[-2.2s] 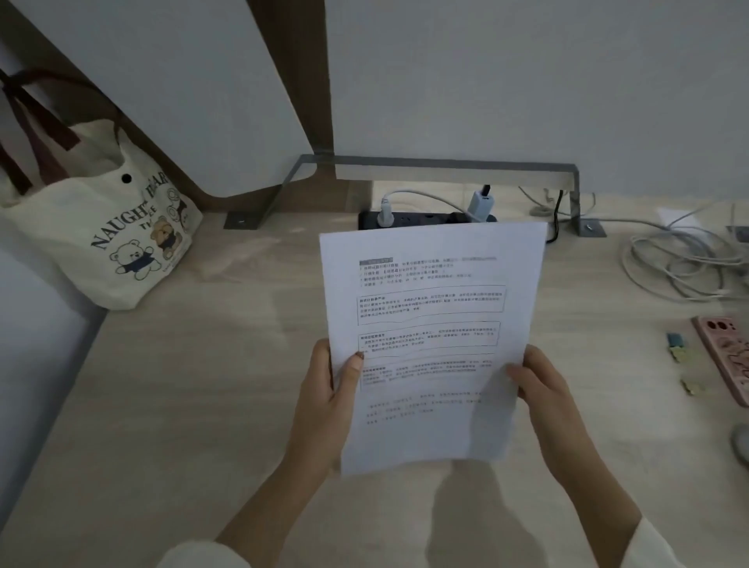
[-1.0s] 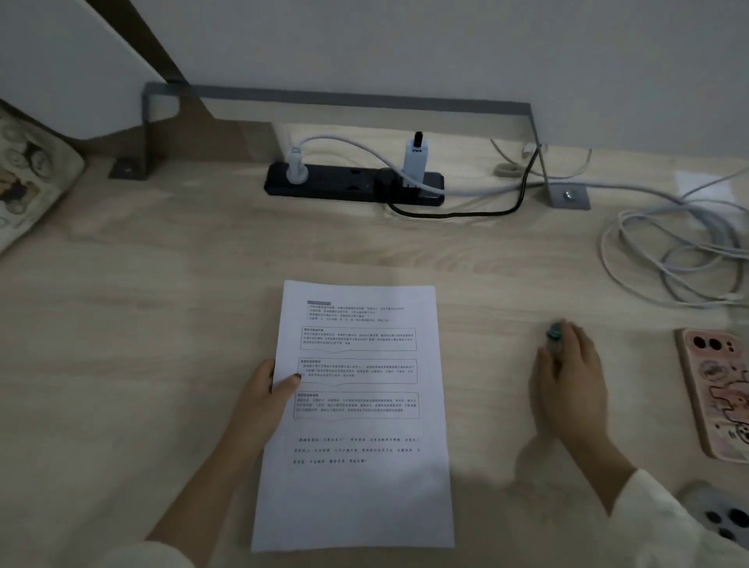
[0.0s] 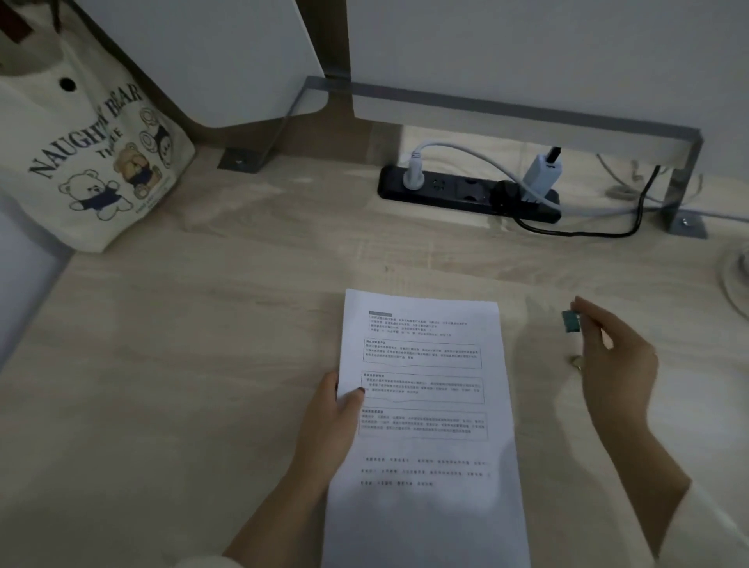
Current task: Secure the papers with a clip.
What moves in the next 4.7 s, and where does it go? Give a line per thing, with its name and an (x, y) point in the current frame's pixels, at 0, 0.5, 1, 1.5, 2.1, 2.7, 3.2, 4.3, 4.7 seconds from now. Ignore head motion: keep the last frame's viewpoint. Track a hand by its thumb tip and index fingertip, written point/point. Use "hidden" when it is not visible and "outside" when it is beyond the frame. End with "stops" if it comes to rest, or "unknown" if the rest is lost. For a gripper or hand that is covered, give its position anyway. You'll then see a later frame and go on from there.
stack of printed white papers: (424, 424) (420, 426) (422, 420) (422, 420) (420, 414) (424, 405) (415, 384) (423, 407) (426, 417)
teal binder clip: (571, 320) (400, 352) (370, 379) (371, 384) (401, 350) (406, 348) (369, 282) (360, 296) hidden
left hand: (360, 385)/(360, 372) (359, 384)/(349, 369) (362, 369)/(375, 375) (363, 376)/(371, 382) (366, 376)/(348, 336) (351, 304)/(359, 306) (351, 301)/(354, 293) (364, 308)/(353, 271) (408, 318)/(393, 291)
right hand: (588, 317)/(578, 296) (413, 347)/(406, 338) (379, 367)/(377, 353) (372, 363)/(373, 378) (408, 334)/(406, 345) (415, 336)/(420, 349) (365, 272)/(373, 276) (625, 333)/(604, 330) (584, 352)/(590, 356)

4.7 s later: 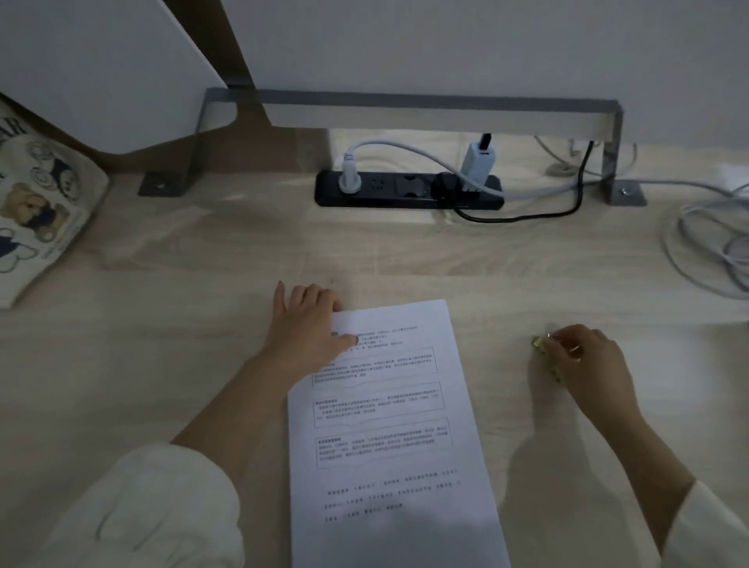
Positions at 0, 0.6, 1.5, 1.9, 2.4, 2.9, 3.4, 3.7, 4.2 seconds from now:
stack of printed white papers: (386, 433) (391, 447) (385, 440) (378, 440) (378, 441) (387, 457) (397, 461) stops
teal binder clip: hidden hidden hidden hidden (279, 353) (296, 358) (306, 361) stops
yellow binder clip: (542, 344) (413, 314) (372, 323) (360, 329) hidden hidden hidden hidden hidden
yellow binder clip: (556, 374) (556, 374) (556, 374) (556, 374) (556, 374) (569, 367) (442, 339) (432, 334) (441, 323)
left hand: (359, 330)/(341, 303) (374, 329)/(356, 331) (364, 324)/(363, 326) (349, 325)/(349, 327) (362, 313)/(367, 307) (417, 334)/(402, 321) (442, 350)/(437, 342) (436, 343)/(433, 340) (427, 339)/(425, 324)
right hand: (540, 339)/(547, 342) (414, 301)/(419, 301) (373, 315)/(373, 308) (358, 322)/(360, 309) (502, 290)/(497, 295) (574, 362)/(577, 369) (440, 335)/(436, 328) (434, 337)/(424, 318) (434, 313)/(436, 315)

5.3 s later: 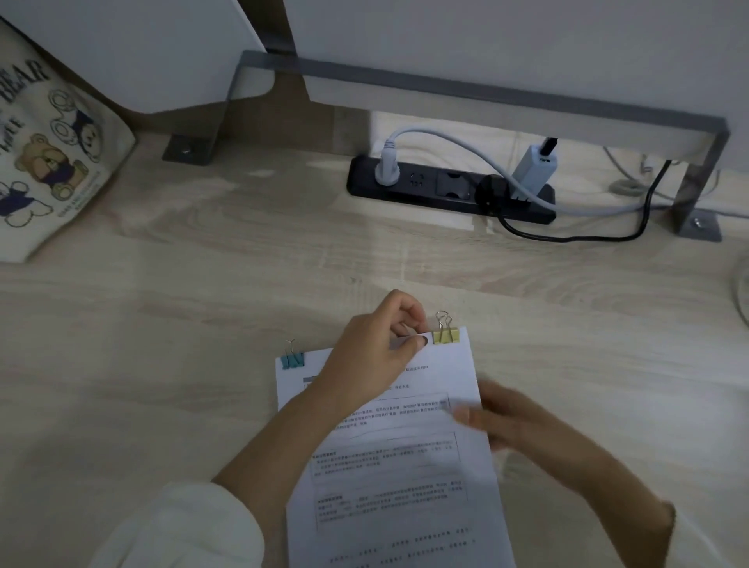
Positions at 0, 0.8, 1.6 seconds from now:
stack of printed white papers: (389, 459) (197, 310) (175, 297)
teal binder clip: (293, 360) (150, 185) (127, 172)
yellow binder clip: hidden (218, 197) (198, 184)
yellow binder clip: (445, 335) (274, 208) (256, 197)
left hand: (425, 336)/(428, 321) (176, 364)/(161, 326) (165, 345)/(147, 308)
right hand: (450, 409)/(431, 388) (247, 308)/(258, 292) (218, 315)/(242, 261)

